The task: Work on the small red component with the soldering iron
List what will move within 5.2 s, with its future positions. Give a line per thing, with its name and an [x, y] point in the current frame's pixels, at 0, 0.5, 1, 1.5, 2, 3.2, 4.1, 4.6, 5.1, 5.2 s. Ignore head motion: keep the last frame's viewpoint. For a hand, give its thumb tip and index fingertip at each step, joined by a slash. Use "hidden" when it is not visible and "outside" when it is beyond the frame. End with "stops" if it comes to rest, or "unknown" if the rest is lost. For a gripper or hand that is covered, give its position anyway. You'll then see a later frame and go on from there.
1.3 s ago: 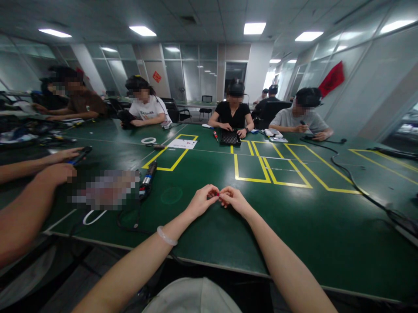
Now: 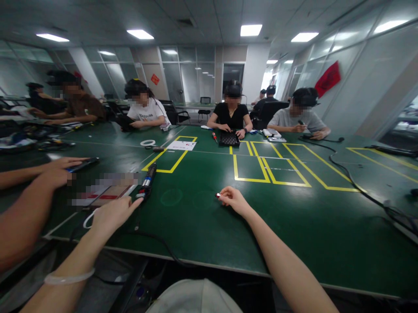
black and blue corded soldering iron: [148, 181] [158, 179] [192, 182] [210, 187] [210, 188] [208, 184] [152, 179] stops
left hand: [142, 198]/[131, 208] [174, 191]/[167, 197] [207, 200]/[200, 205] [217, 212]/[210, 217] [217, 213]/[210, 217] [217, 199]/[214, 197] [156, 191]/[150, 187] unknown
right hand: [219, 198]/[222, 196] [218, 197]/[221, 195] [222, 195]/[224, 193] [221, 200]/[223, 198] [219, 201]/[219, 199] [224, 198]/[217, 197] [222, 200]/[218, 199] [223, 199]/[219, 198] [222, 190]/[223, 196] [222, 191]/[223, 196]

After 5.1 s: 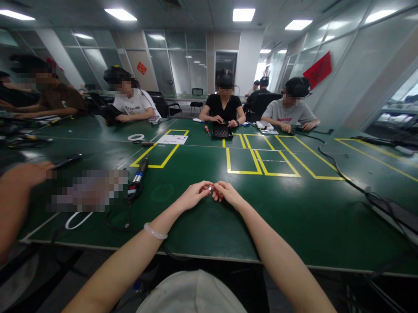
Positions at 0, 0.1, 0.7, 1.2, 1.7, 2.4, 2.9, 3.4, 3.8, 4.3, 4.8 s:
black and blue corded soldering iron: [138, 178] [138, 178] [138, 178] [138, 178] [138, 178] [138, 178] [138, 178] [138, 178] [146, 176] [187, 180] [200, 182]
left hand: [211, 190]/[214, 186] [210, 191]/[215, 184] [208, 190]/[210, 189] [208, 189]/[206, 192] [207, 190]/[203, 197] [205, 191]/[201, 198] [202, 188]/[203, 194] [133, 192]/[124, 197] [159, 189]/[153, 194] [201, 199]/[195, 202] [209, 205]/[205, 208]
right hand: [213, 184]/[214, 190] [213, 185]/[214, 190] [211, 190]/[212, 186] [211, 191]/[211, 187] [210, 192]/[210, 189] [208, 195]/[209, 191] [210, 192]/[210, 188] [209, 193]/[211, 190] [209, 191]/[211, 190] [212, 190]/[213, 188] [212, 196]/[212, 193]

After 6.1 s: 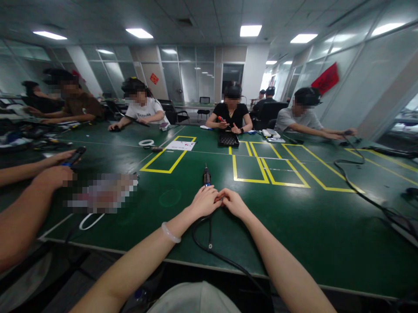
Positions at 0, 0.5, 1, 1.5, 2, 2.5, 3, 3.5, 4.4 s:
black and blue corded soldering iron: [207, 187] [197, 187] [158, 179] stops
left hand: [221, 200]/[221, 196] [205, 198]/[207, 198] [165, 187]/[168, 181] [161, 187]/[157, 183] [214, 192]/[218, 191] [219, 201]/[220, 198] [216, 198]/[216, 197] [216, 198]/[215, 198] [213, 200]/[211, 204]
right hand: [225, 201]/[219, 198] [224, 201]/[218, 198] [221, 201]/[217, 201] [220, 201]/[217, 201] [221, 195]/[219, 197] [217, 198]/[220, 199] [220, 199]/[219, 196] stops

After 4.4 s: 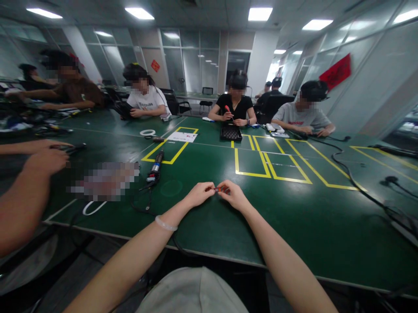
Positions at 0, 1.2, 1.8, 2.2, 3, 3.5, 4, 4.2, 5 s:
black and blue corded soldering iron: [155, 168] [166, 168] [207, 179] [211, 180] [210, 180] [208, 177] [183, 173] [168, 170] [158, 167]
left hand: [214, 192]/[212, 195] [178, 183]/[171, 188] [218, 202]/[212, 204] [220, 204]/[215, 206] [214, 191]/[213, 194] [218, 192]/[218, 193] [189, 185]/[189, 187] [174, 181]/[174, 182] [164, 173]/[162, 174]

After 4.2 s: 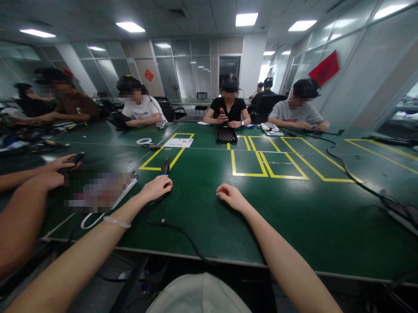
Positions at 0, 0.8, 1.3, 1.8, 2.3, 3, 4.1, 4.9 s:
black and blue corded soldering iron: [164, 177] [154, 175] [152, 176] [152, 176] [152, 176] [152, 176] [152, 176] [177, 180]
small red component: hidden hidden [213, 189] [214, 190] [215, 190] [215, 191] [222, 184] [217, 189]
left hand: [171, 187]/[171, 189] [161, 180]/[158, 181] [213, 185]/[212, 186] [216, 194]/[217, 188] [215, 193]/[215, 190] [213, 193]/[211, 197] [155, 186]/[148, 190] [194, 195]/[189, 196]
right hand: [220, 194]/[217, 193] [219, 195]/[217, 194] [218, 188]/[217, 192] [217, 191]/[218, 189] [218, 193]/[217, 190] [218, 194]/[216, 191] [225, 182]/[225, 186] [219, 191]/[219, 189]

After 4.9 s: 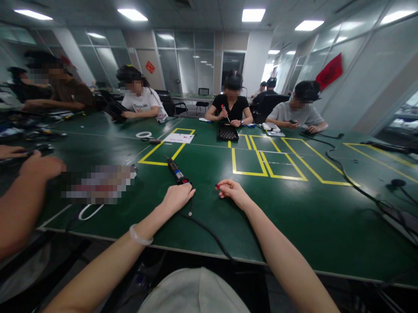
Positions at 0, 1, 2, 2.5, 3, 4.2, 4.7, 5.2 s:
black and blue corded soldering iron: [178, 175] [209, 180] [206, 177] [174, 176] [149, 170] stops
left hand: [195, 191]/[189, 192] [218, 205]/[214, 207] [216, 191]/[216, 192] [181, 186]/[182, 187] [155, 179]/[151, 177] [218, 191]/[221, 188] [214, 189]/[214, 191] [213, 191]/[211, 195]

